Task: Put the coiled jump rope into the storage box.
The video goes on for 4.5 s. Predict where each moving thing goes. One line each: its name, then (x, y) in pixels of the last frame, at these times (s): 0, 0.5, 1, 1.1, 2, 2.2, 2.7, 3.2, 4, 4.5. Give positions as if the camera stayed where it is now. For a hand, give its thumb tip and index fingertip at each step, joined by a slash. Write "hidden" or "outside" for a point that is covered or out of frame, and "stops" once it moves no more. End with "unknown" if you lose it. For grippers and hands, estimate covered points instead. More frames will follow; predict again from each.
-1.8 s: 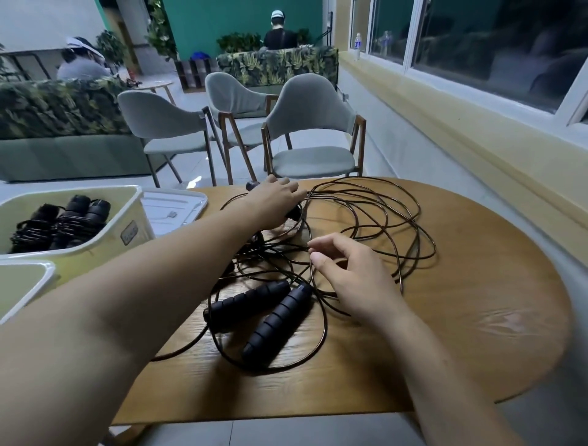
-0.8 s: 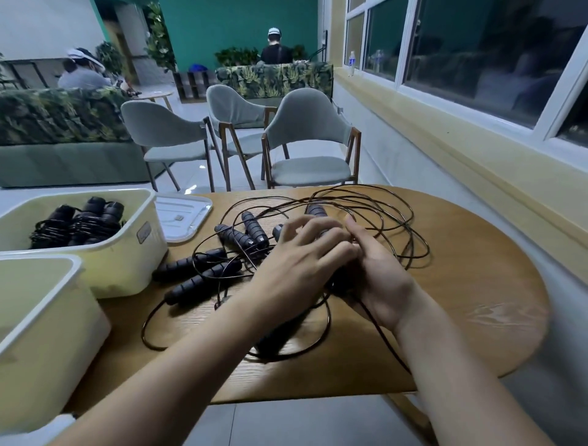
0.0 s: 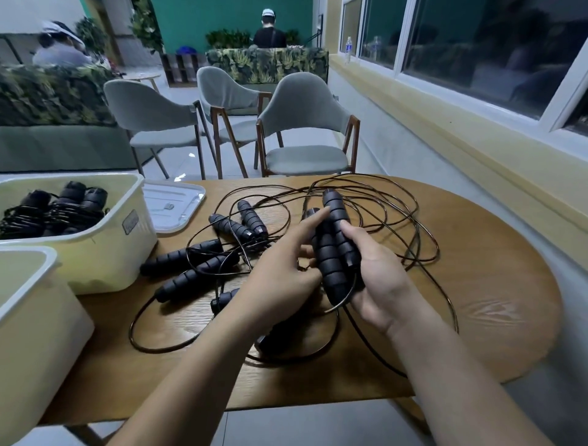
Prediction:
black jump rope with foam handles: (334, 248) (327, 227) (349, 221) (352, 233) (373, 262) (366, 258) (361, 247) (347, 232) (307, 216) (355, 207)
left hand: (318, 266)/(336, 203) (311, 234)/(291, 181) (331, 240)/(338, 195) (339, 251)/(349, 208) (325, 263)/(328, 244) (316, 234)/(312, 245) (292, 212)/(305, 227) (298, 208)/(310, 235) (317, 239)/(324, 245) (354, 247)/(345, 257)
right hand: (343, 225)/(319, 226) (337, 234)/(320, 225) (348, 248)/(340, 247) (363, 248)/(343, 245) (397, 294)/(361, 255) (389, 294)/(359, 243) (374, 247)/(358, 261) (366, 224)/(322, 231) (317, 232)/(307, 230) (360, 233)/(338, 228)

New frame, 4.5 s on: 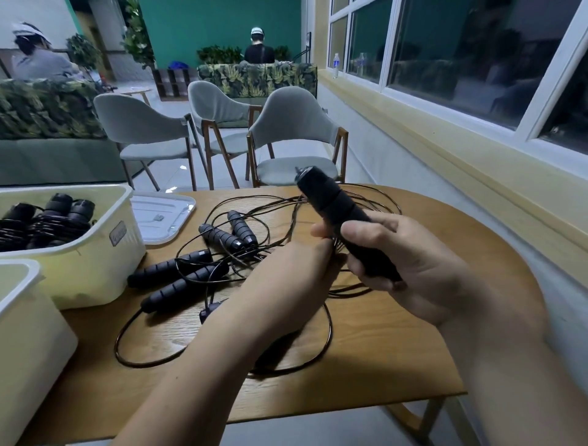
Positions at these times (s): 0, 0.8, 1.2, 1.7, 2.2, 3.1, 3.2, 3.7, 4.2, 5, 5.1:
black jump rope with foam handles: (340, 213) (355, 232) (343, 301) (350, 224) (399, 169) (339, 309) (341, 301) (384, 197) (357, 214) (352, 293) (352, 284)
left hand: (340, 253)/(333, 263) (332, 252)/(308, 269) (336, 256)/(310, 266) (313, 215)/(329, 252) (337, 237)/(331, 257) (334, 243)/(319, 253) (331, 233)/(319, 253) (340, 233)/(347, 261) (358, 248)/(345, 256) (338, 239)/(319, 255) (330, 227)/(316, 254)
right hand: (344, 238)/(324, 234) (354, 252)/(343, 212) (355, 326)/(323, 291) (371, 261)/(337, 226) (396, 178)/(414, 153) (363, 336)/(329, 289) (373, 334)/(331, 286) (415, 178)/(366, 194) (364, 218)/(376, 208) (372, 264)/(356, 283) (380, 263)/(353, 278)

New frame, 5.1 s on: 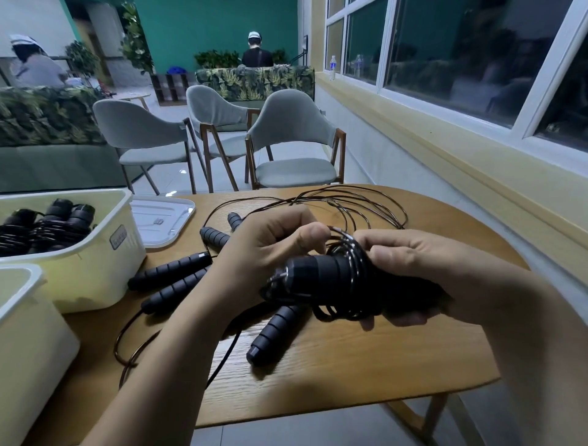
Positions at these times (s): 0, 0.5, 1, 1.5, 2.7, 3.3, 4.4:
black jump rope with foam handles: (349, 281) (381, 185) (378, 188) (355, 266) (376, 298) (357, 206) (353, 297)
left hand: (327, 226)/(314, 253) (342, 242)/(343, 263) (352, 259)/(332, 272) (340, 259)/(334, 266) (354, 254)/(340, 251) (345, 248)/(334, 264) (347, 267)/(329, 261)
right hand: (375, 259)/(351, 276) (420, 179)/(370, 195) (387, 194)/(399, 186) (365, 265)/(373, 260) (395, 278)/(374, 286) (376, 191)/(371, 208) (372, 282)/(373, 286)

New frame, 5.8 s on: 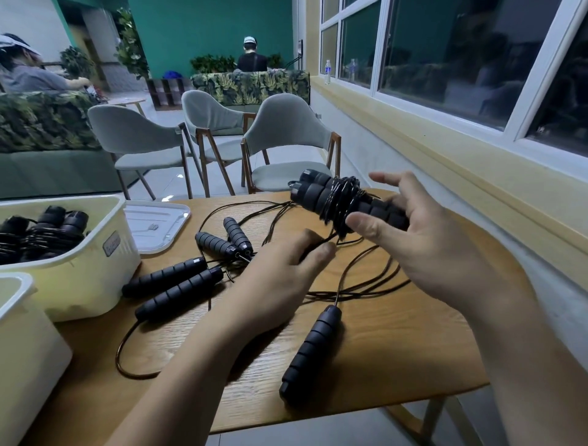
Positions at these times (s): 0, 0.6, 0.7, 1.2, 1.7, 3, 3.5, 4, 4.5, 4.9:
black jump rope with foam handles: (344, 204) (320, 214) (315, 218) (268, 233) (140, 231) outside outside outside stops
left hand: (332, 244)/(332, 253) (315, 215)/(315, 236) (304, 208)/(313, 233) (257, 193)/(285, 214) (132, 205)/(153, 213) outside outside outside (29, 258)/(4, 280) (195, 252)/(189, 259)
right hand: (358, 214)/(369, 173) (329, 248)/(336, 188) (334, 246)/(332, 190) (312, 250)/(277, 216) (192, 274)/(166, 224) outside outside outside (63, 317)/(65, 284) (241, 272)/(236, 262)

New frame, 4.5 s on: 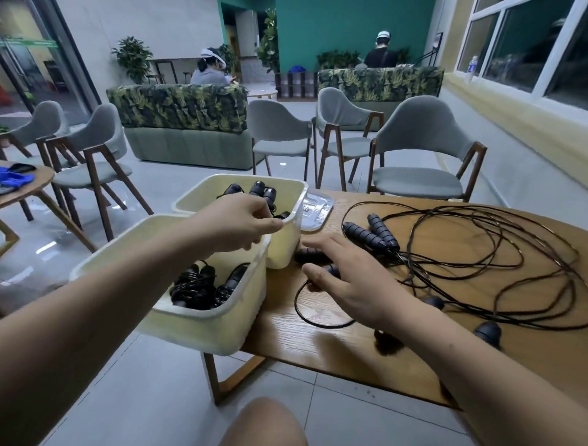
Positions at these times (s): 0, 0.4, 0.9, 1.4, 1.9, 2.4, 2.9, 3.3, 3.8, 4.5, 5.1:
black jump rope with foam handles: (483, 338) (483, 338) (483, 338) (483, 338) (492, 365) (507, 365) outside outside outside outside outside
left hand: (285, 220)/(268, 230) (384, 241)/(377, 246) (356, 245)/(365, 237) (407, 256)/(414, 248) (480, 295)/(482, 298) (519, 287)/(525, 298) (471, 248)/(479, 250) (544, 343)/(540, 348) (566, 368)/(557, 389) (539, 312)/(539, 305) (559, 346)/(557, 365)
right hand: (306, 265)/(300, 242) (424, 268)/(416, 257) (464, 283)/(457, 277) (482, 292)/(478, 288) (487, 316)/(503, 346) (500, 321)/(488, 314) (524, 313)/(526, 329) (555, 284)/(531, 299) (516, 305)/(501, 318) (514, 367)/(513, 369) (575, 290)/(547, 311)

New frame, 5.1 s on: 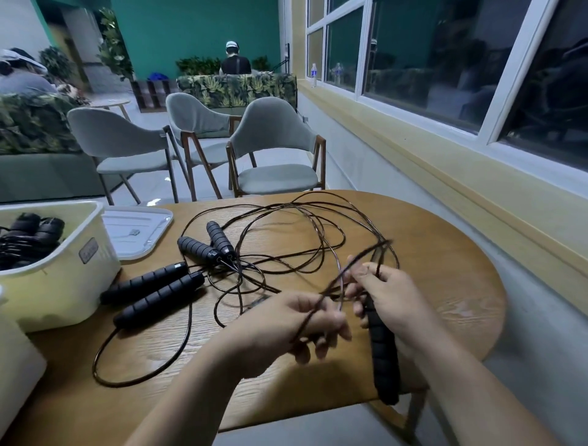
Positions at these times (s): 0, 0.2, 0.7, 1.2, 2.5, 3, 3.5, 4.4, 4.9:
black jump rope with foam handles: (382, 348) (376, 356) (379, 386) (380, 352) (377, 395) (381, 413) (388, 422) (369, 385) (364, 387)
left hand: (342, 318)/(343, 338) (356, 361)/(344, 375) (309, 264)/(323, 276) (319, 278)/(321, 282) (296, 271)/(295, 271) (304, 262)/(316, 267) (320, 284)/(319, 292) (301, 269)/(310, 277) (308, 266)/(316, 288)
right hand: (349, 260)/(342, 283) (335, 273)/(329, 291) (302, 341)/(309, 356) (330, 283)/(338, 294) (298, 334)/(293, 356) (291, 369)/(293, 390) (290, 390)/(302, 406) (297, 338)/(311, 347) (295, 318)/(290, 326)

